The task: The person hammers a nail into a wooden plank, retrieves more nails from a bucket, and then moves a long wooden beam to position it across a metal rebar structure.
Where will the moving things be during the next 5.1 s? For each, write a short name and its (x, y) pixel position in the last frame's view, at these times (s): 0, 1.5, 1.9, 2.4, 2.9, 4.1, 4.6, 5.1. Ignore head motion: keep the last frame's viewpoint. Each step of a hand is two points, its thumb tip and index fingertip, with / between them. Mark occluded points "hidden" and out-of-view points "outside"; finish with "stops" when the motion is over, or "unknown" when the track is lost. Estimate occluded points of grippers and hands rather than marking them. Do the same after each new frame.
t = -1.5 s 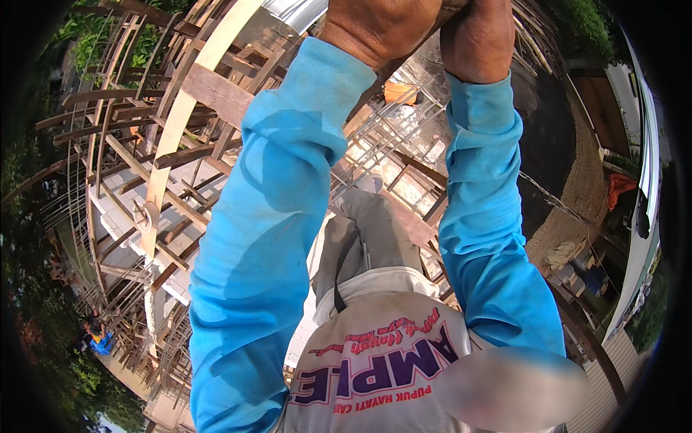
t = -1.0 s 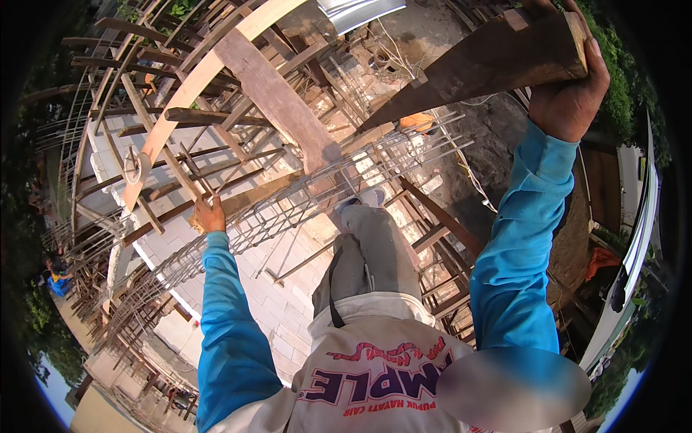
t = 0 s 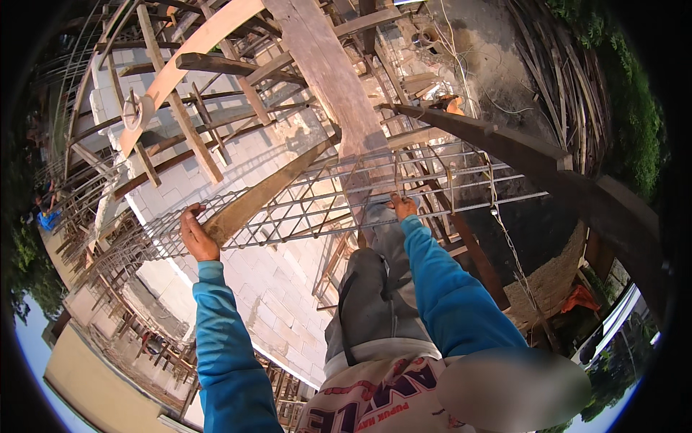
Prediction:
long steel rebar cage: (281, 211) (298, 255) (295, 275) (320, 259) (307, 261) (215, 354) (110, 251) (107, 221)
left hand: (188, 218)/(199, 210) (200, 212)/(202, 209) (354, 337)/(348, 329) (374, 345)/(359, 328) (325, 355)/(318, 357) outside unknown
right hand: (391, 194)/(396, 201) (389, 291)/(389, 300) (376, 319)/(372, 319) (438, 369)/(421, 351) (481, 209)/(452, 189) (508, 286)/(491, 229) (503, 56)/(462, 5) (484, 7)/outside

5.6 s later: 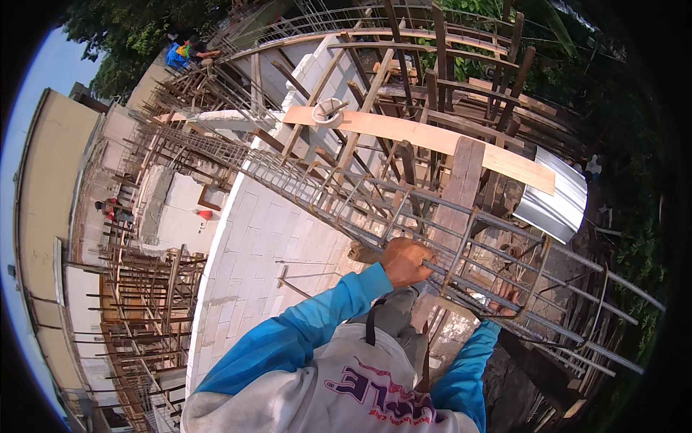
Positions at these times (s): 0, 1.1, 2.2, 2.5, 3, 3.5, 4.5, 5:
long steel rebar cage: (351, 208) (394, 240) (331, 209) (308, 178) (318, 152) (328, 142) (347, 135) (375, 136)
left hand: (428, 264)/(428, 259) (435, 292)/(430, 284) (360, 256)/(361, 260) (365, 255)/(370, 258) (358, 258)/(365, 259) (358, 258)/(365, 260) (352, 263)/(359, 265) (350, 266)/(357, 266)
right hand: (519, 293)/(516, 281) (528, 278)/(526, 283) (540, 288)/(530, 309) (551, 263)/(540, 276) (562, 209)/(554, 228) (565, 167)/(562, 192) (563, 212)/(561, 230) (558, 211)/(555, 231)

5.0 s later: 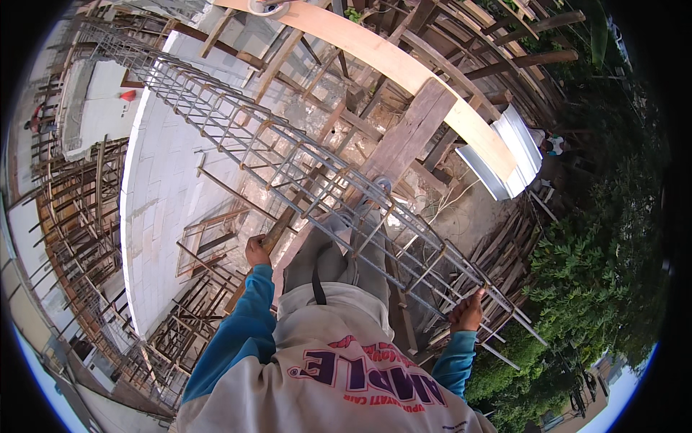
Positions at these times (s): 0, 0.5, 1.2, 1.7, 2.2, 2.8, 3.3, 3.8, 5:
long steel rebar cage: (292, 162) (279, 156) (259, 128) (259, 133) (254, 142) (218, 115) stops
left hand: (257, 240)/(265, 236) (257, 243)/(265, 237) (252, 246)/(259, 240) (245, 248)/(253, 242) (248, 247)/(255, 241) (260, 233)/(267, 228) (269, 218)/(273, 215) (268, 216)/(274, 216) (256, 216)/(261, 217)
right hand: (487, 291)/(471, 306) (469, 258)/(458, 270) (441, 231)/(438, 236) (424, 233)/(429, 234) (417, 231)/(425, 235) (365, 238)/(374, 233) (402, 257)/(405, 254) (391, 254)/(393, 252) (386, 293)/(391, 286)

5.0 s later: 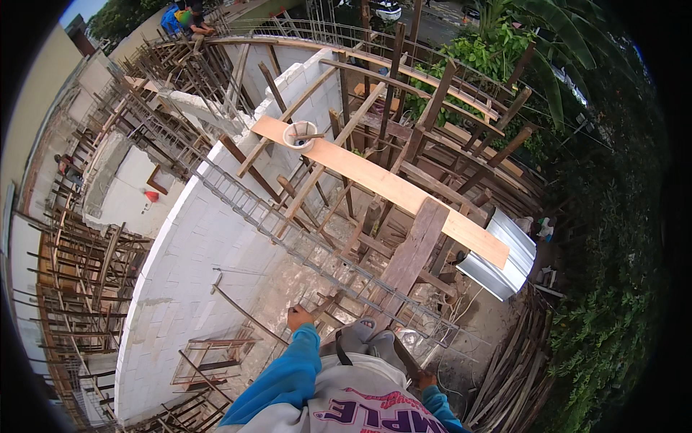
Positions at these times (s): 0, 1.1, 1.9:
right hand: (417, 380)/(420, 374) (507, 431)/(509, 427) outside

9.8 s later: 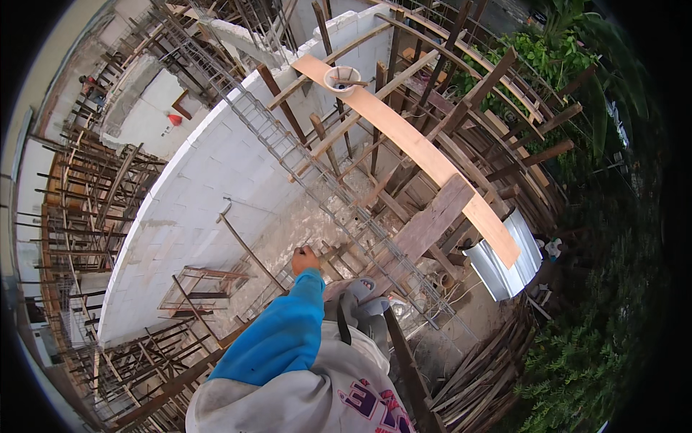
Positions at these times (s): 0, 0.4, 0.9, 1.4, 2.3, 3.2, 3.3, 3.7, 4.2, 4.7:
right hand: outside outside outside (500, 427)/(498, 426) (513, 383)/(509, 383) (507, 355)/(502, 357) (505, 353)/(500, 356) (496, 338)/(491, 342) (468, 254)/(466, 260) (481, 230)/(479, 236)

